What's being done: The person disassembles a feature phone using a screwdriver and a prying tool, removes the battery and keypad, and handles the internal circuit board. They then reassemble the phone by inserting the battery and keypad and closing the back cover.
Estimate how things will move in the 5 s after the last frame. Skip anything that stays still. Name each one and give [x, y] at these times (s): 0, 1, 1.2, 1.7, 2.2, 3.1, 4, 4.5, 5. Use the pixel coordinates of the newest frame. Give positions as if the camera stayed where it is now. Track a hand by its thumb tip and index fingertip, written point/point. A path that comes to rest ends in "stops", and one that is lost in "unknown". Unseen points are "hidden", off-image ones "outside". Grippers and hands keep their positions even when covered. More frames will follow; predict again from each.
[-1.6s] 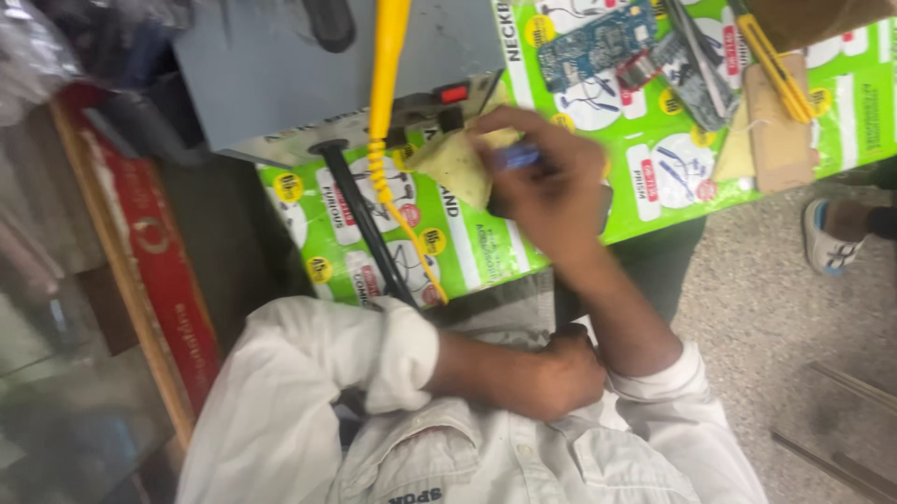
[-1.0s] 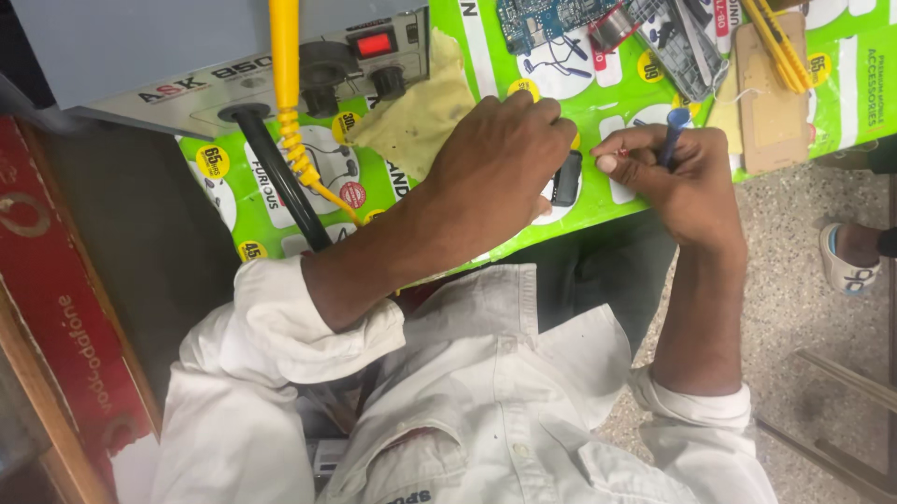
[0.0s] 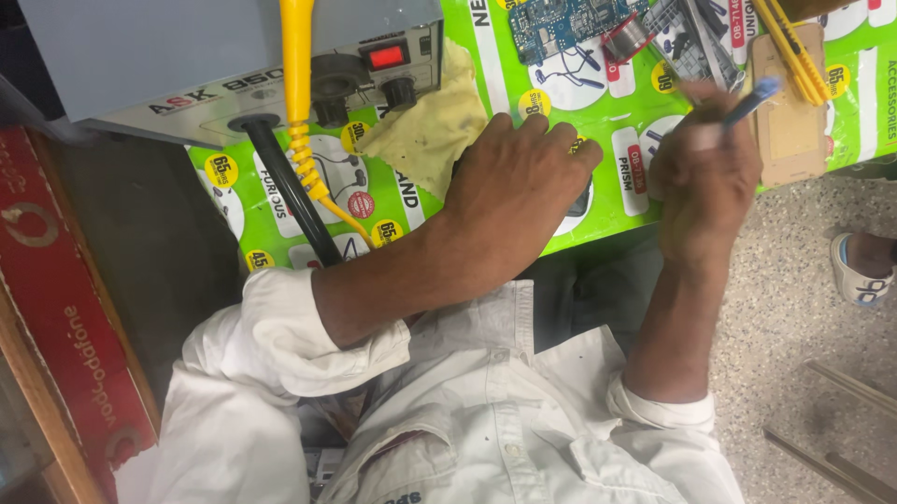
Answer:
black feature phone: [524, 179] [528, 203] [524, 202] [530, 200] [532, 204] [533, 202] [532, 208] [538, 212] [521, 204]
blue screwdriver: [736, 112] [677, 157] [672, 155] [630, 175] [625, 184] [649, 190] [644, 196] [627, 187] [635, 168]
left hand: [555, 184]/[565, 166] [560, 212]/[554, 210] [552, 208]/[548, 208] [553, 228]/[553, 208] [553, 235]/[561, 195] [553, 239]/[569, 187] [551, 242]/[567, 195] [552, 250]/[571, 205] [546, 236]/[544, 213]
right hand: [687, 120]/[684, 90] [637, 154]/[730, 132] [625, 158]/[716, 135] [606, 182]/[670, 159] [595, 193]/[664, 176] [612, 184]/[687, 168] [603, 184]/[681, 168] [607, 179]/[651, 148] [613, 177]/[673, 155]

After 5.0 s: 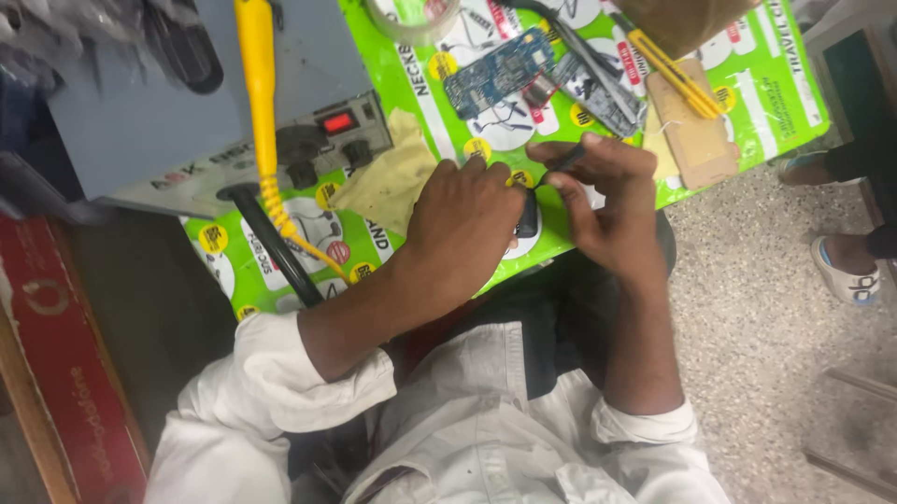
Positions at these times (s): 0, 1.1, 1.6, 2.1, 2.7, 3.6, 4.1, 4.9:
black feature phone: [479, 213] [478, 213] [476, 213] [476, 212] [478, 212] [476, 210] [473, 190] [466, 192]
blue screwdriver: [563, 164] [573, 175] [568, 175] [601, 125] [639, 69] [644, 27] [610, 135] [582, 177]
grey phone housing: [600, 92] [600, 92] [600, 92] [600, 92] [589, 83] [617, 27] [618, 66] [618, 66]
left hand: [506, 237]/[500, 218] [500, 220]/[500, 206] [497, 220]/[500, 203] [498, 213]/[501, 205] [501, 210]/[504, 199] [499, 215]/[497, 191] [502, 208]/[483, 167] [497, 204]/[481, 168]
right hand: [550, 177]/[587, 145] [564, 183]/[624, 153] [562, 186]/[617, 158] [760, 141]/[850, 129] [595, 106]/[615, 87] [594, 71]/[602, 58] [575, 160]/[569, 148] [545, 204]/[539, 182]

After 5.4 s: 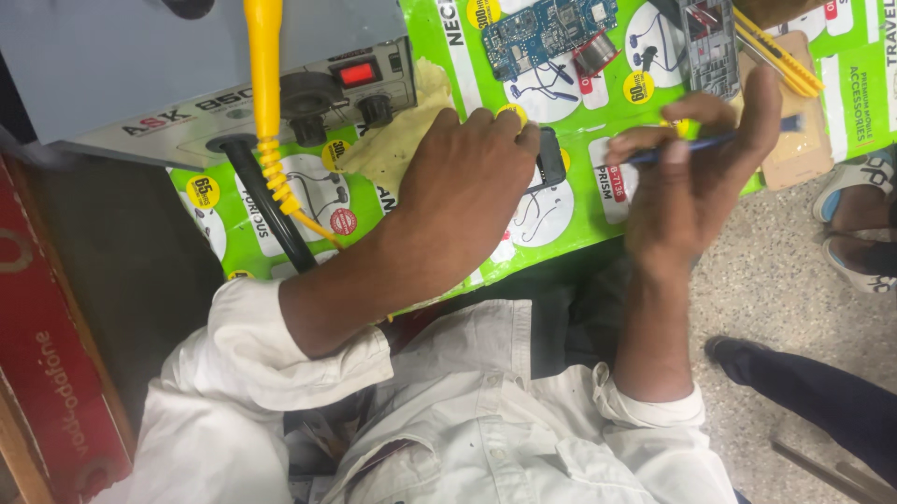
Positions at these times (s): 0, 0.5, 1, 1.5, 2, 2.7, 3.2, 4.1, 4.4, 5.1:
blue screwdriver: [701, 143] [654, 155] [639, 160] [618, 167] [618, 168] [623, 173] [632, 170] [625, 169] stops
left hand: [503, 182]/[517, 135] [495, 180]/[507, 147] [498, 179]/[504, 151] [499, 175]/[508, 142] [499, 176]/[507, 145] [499, 177]/[506, 147] [500, 178]/[507, 143] [498, 177]/[507, 145] stops
right hand: [685, 145]/[776, 93] [605, 156]/[708, 140] [590, 156]/[685, 137] [589, 180]/[662, 150] [603, 181]/[668, 153] [586, 174]/[631, 162] [619, 164]/[690, 152] [606, 179]/[686, 161] [607, 175]/[691, 163] [599, 178]/[672, 167]

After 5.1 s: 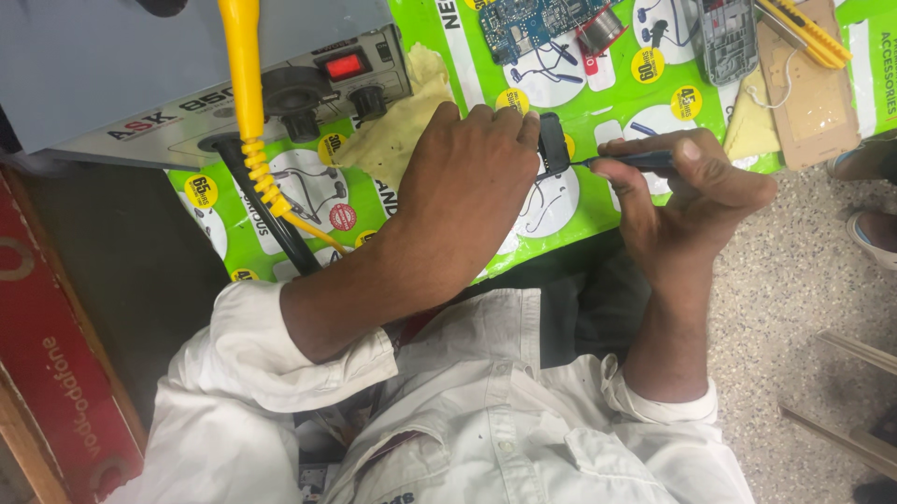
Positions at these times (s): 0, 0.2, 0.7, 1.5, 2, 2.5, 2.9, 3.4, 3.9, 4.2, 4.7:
right hand: [607, 165]/[685, 153] [627, 164]/[687, 149] [611, 162]/[675, 141] [614, 161]/[698, 148] [613, 168]/[676, 157] [615, 166]/[687, 160] [612, 165]/[696, 163] [612, 171]/[672, 164] [619, 164]/[698, 157] [607, 165]/[682, 154] [605, 161]/[687, 150]

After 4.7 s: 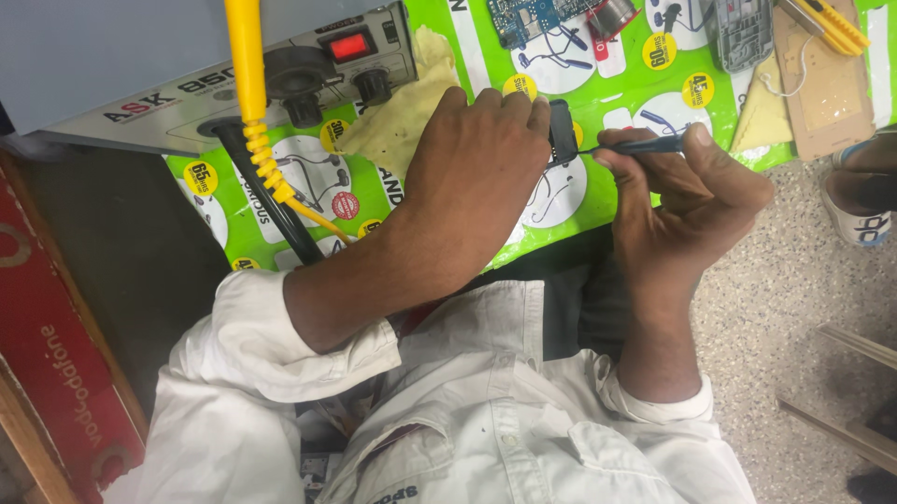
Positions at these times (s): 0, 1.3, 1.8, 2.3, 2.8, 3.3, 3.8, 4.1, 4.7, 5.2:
black feature phone: [512, 147] [593, 132] [585, 136] [595, 128] [594, 130] [609, 119] [591, 144] [584, 145] [591, 157] [588, 155]
blue screwdriver: [638, 146] [706, 96] [685, 117] [705, 118] [692, 120] [728, 202] [648, 144] [644, 142] [647, 157] [649, 155]
left hand: [509, 160]/[514, 127] [586, 135]/[575, 73] [571, 90]/[581, 33] [570, 94]/[543, 25] [585, 93]/[578, 17] [600, 106]/[611, 30] [583, 129]/[624, 69] [581, 126]/[623, 62] [616, 126]/[648, 24] [547, 140]/[619, 38]
right hand: [616, 150]/[703, 137] [682, 119]/[644, 142] [643, 152]/[630, 168] [669, 149]/[641, 174] [628, 180]/[619, 173] [606, 226]/[654, 158] [614, 181]/[582, 173] [608, 183]/[578, 176] [613, 198]/[580, 192] [616, 201]/[584, 191]

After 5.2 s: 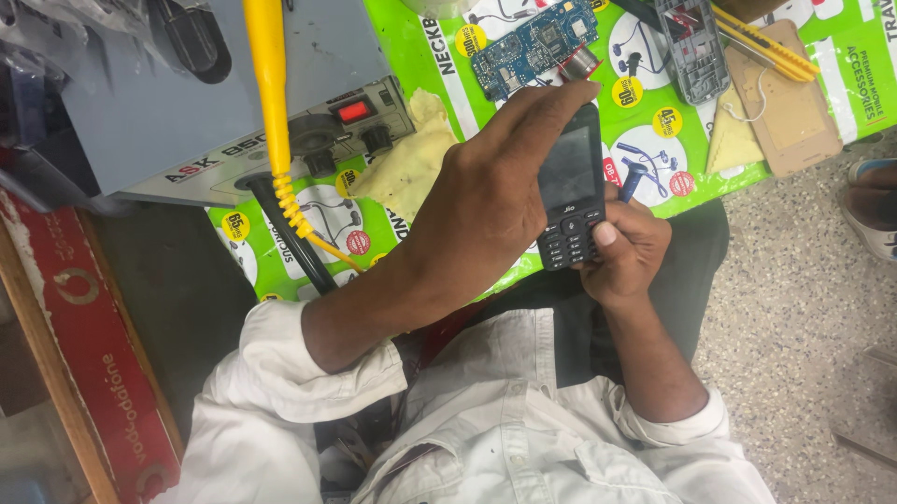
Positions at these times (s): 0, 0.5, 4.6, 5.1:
black feature phone: [569, 188] [567, 185] [490, 146] [490, 146]
blue screwdriver: [629, 185] [625, 182] [499, 100] [499, 100]
left hand: [528, 177]/[573, 93] [529, 190]/[584, 81] [659, 334]/[580, 317] [660, 320]/[589, 307]

